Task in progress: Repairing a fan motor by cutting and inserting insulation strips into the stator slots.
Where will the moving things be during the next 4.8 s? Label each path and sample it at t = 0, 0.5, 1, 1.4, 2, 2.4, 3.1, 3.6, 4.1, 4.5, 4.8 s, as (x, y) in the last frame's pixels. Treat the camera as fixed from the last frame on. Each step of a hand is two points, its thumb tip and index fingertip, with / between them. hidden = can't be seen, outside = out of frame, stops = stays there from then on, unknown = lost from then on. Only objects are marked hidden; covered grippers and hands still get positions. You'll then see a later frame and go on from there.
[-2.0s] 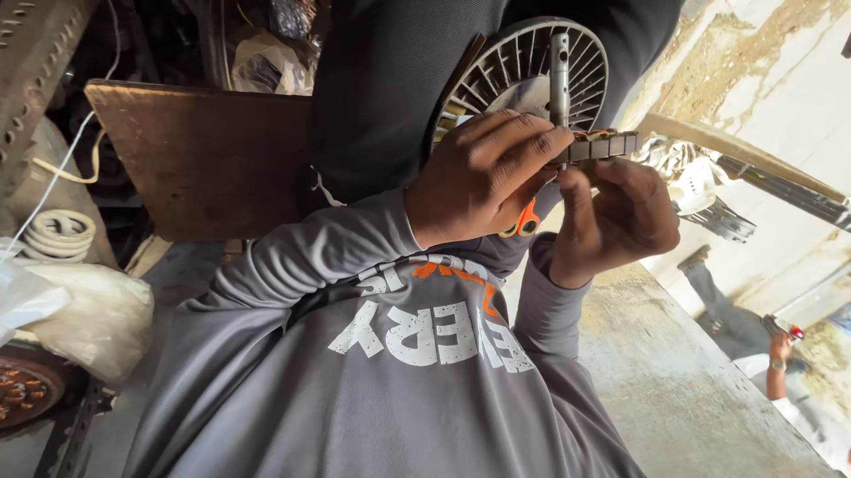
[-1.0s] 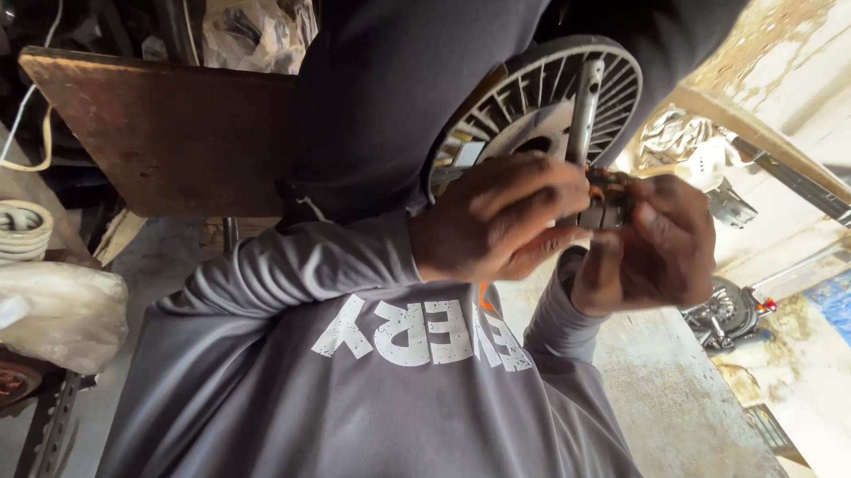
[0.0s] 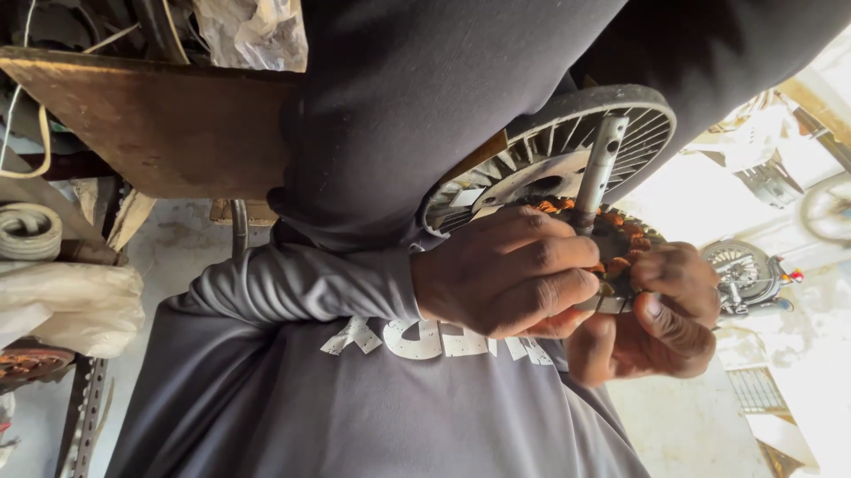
copper-wound stator with shaft: (592, 256) (607, 273) (600, 288) (603, 295) (598, 286) (640, 436) outside stops
orange-handled scissors: (532, 259) (532, 259) (532, 259) (532, 259) (532, 259) (532, 259) (567, 267) (562, 240) (556, 227) (510, 303) (512, 320)
small tan insulation strip: hidden hidden hidden hidden hidden hidden (555, 315) (545, 275) (506, 362) (535, 406) (527, 400)
left hand: (587, 305)/(588, 277) (598, 318)/(589, 295) (582, 338)/(596, 282) (579, 350)/(603, 288) (576, 314)/(599, 269) (605, 342)/(625, 316) (523, 317)/(520, 315) (538, 262)/(534, 252) (495, 349)/(504, 327) (523, 391)/(540, 374) (520, 384)/(539, 366)
right hand: (601, 311)/(653, 305) (605, 319)/(654, 304) (622, 323)/(667, 325) (580, 308)/(614, 325) (586, 272)/(600, 289) (624, 319)/(682, 332) (575, 324)/(583, 335) (551, 296)/(573, 298) (552, 280)/(587, 262) (517, 356)/(533, 339) (519, 371)/(527, 354)

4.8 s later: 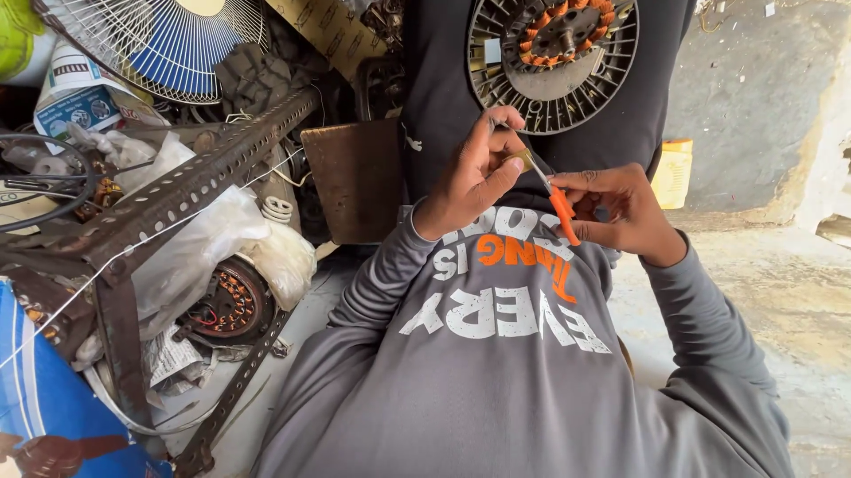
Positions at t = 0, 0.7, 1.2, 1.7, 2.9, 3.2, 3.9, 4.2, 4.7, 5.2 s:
orange-handled scissors: (556, 199) (557, 200) (560, 198) (560, 194) (600, 136) stops
small tan insulation strip: (521, 159) (530, 160) (526, 164) (528, 165) (540, 177) (545, 188) (544, 189) (548, 184) stops
left hand: (521, 163)/(520, 124) (525, 162)/(526, 126) (523, 160)/(523, 133) (525, 164)/(524, 128) (536, 180)/(529, 154) (540, 188)/(504, 168) (542, 190)/(505, 187) (540, 182)/(504, 179) (539, 178)/(511, 166) (548, 183)/(539, 176)
right hand: (566, 230)/(549, 180) (567, 234)/(552, 181) (571, 230)/(556, 182) (571, 221)/(558, 178) (552, 179)/(549, 176) (564, 185)/(555, 183) (550, 190)/(548, 189) (560, 186)/(555, 185) (540, 187)/(546, 177) (555, 177)/(554, 164)

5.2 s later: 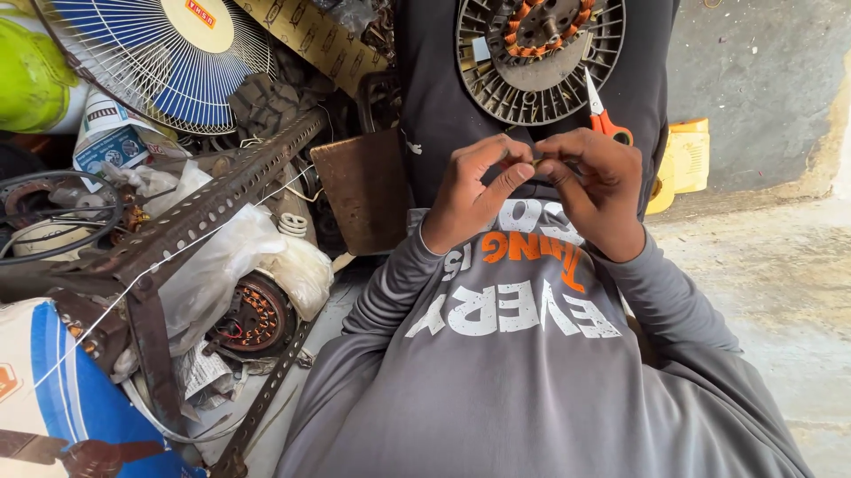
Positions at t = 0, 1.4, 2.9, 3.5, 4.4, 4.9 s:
left hand: (533, 166)/(526, 162) (536, 171)/(531, 173) (527, 171)/(523, 175) (519, 173)/(529, 179) (523, 178)/(515, 178) (514, 164)/(504, 173)
right hand: (543, 161)/(540, 147) (548, 177)/(545, 172) (542, 176)/(548, 169) (519, 183)/(526, 183) (555, 169)/(550, 170) (534, 161)/(532, 169)

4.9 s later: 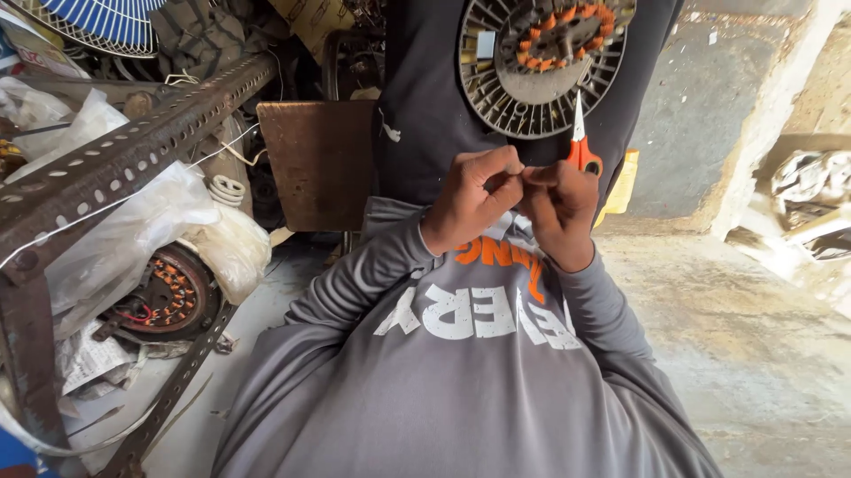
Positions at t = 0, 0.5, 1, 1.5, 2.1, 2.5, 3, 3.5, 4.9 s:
copper-wound stator with shaft: (565, 35) (538, 40) (535, 57) (528, 47) (518, 49) (502, 51) (508, 65) (507, 60) (528, 96)
small tan insulation strip: (524, 174) (536, 105) (531, 44) (522, 45) (500, 21) (498, 32) (505, 48) (501, 32) hidden
left hand: (520, 177)/(509, 184) (492, 77)/(477, 37) (494, 38)/(498, 3) (490, 19)/outside (488, 44)/(480, 13) (475, 31)/(467, 4) (487, 39)/(477, 15) (478, 33)/(469, 5) (505, 67)/(491, 12)
right hand: (534, 177)/(531, 184) (525, 112)/(538, 99) (531, 45)/(544, 40) (526, 47)/(539, 26) (504, 24)/(519, 0) (500, 69)/(531, 38) (513, 86)/(537, 57) (514, 63)/(534, 37) (551, 48)/(556, 33)

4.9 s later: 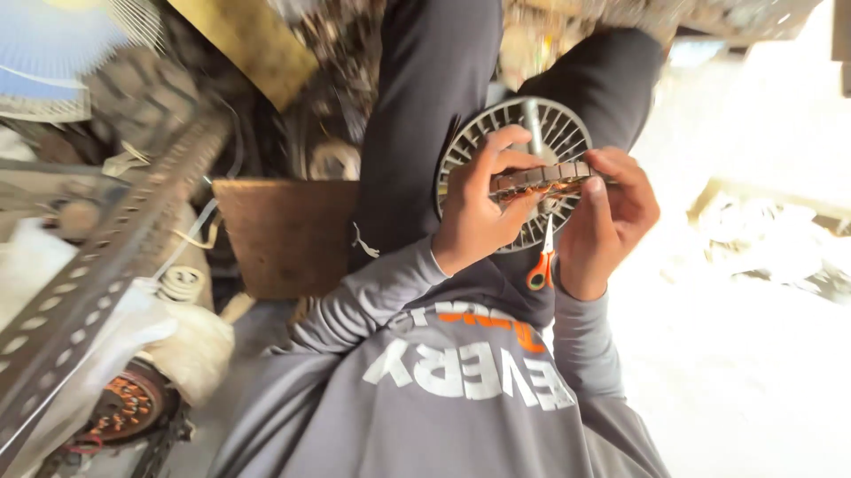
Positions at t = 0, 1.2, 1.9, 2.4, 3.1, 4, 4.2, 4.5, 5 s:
copper-wound stator with shaft: (541, 182) (567, 127) (554, 119) stops
large tan printed insulation sheet: (250, 42) (250, 42) (250, 42) (250, 42) outside outside (70, 43) (352, 187) (479, 239)
left hand: (538, 191)/(526, 136) (299, 206)/(274, 170) (457, 347)/(422, 295) (458, 325)/(421, 264) outside (70, 94)/(74, 98) (165, 218)/(169, 214) (304, 308)/(299, 301) (382, 348)/(382, 349)
right hand: (589, 180)/(596, 165) (498, 223)/(514, 205) (477, 358)/(419, 304) (531, 417)/(451, 342) (530, 263)/(541, 241) (541, 299)/(548, 265) (512, 366)/(515, 338) outside/(791, 368) (688, 355)/(733, 327)

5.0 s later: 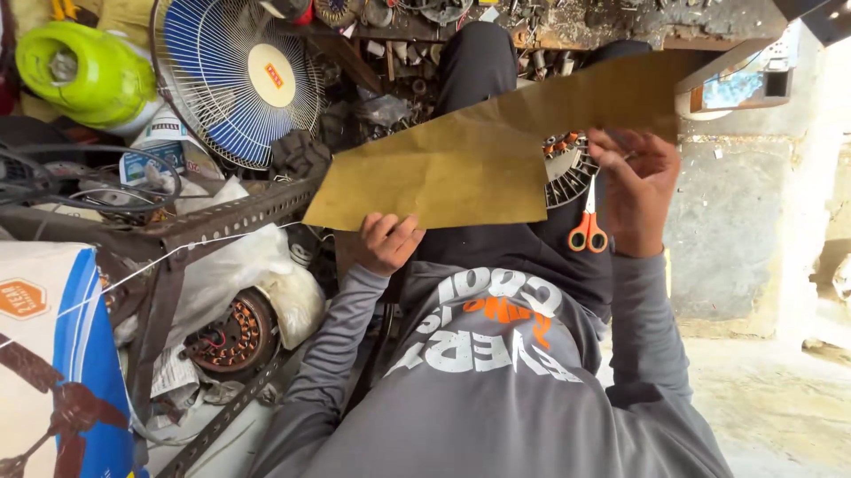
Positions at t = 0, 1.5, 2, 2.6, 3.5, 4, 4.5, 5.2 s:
large tan printed insulation sheet: (485, 157) (448, 158) (359, 130) (420, 118) (411, 166) (451, 200) (458, 210) (459, 213)
small white insulation piece: (496, 134) (496, 134) (496, 134) (496, 134) (512, 206) (523, 249) (502, 263) (495, 257)
left hand: (418, 229)/(417, 226) (302, 152)/(290, 138) (294, 112)/(292, 112) (406, 201)/(415, 183) (439, 205)/(446, 199) (439, 177)/(435, 168) (441, 184)/(446, 190) (469, 255)/(468, 249)
right hand: (615, 163)/(639, 134) (656, 215)/(639, 87) (546, 264)/(527, 205) (453, 244)/(446, 221) (489, 156)/(484, 138) (491, 253)/(493, 240) (467, 261)/(474, 245) (466, 245)/(486, 216)

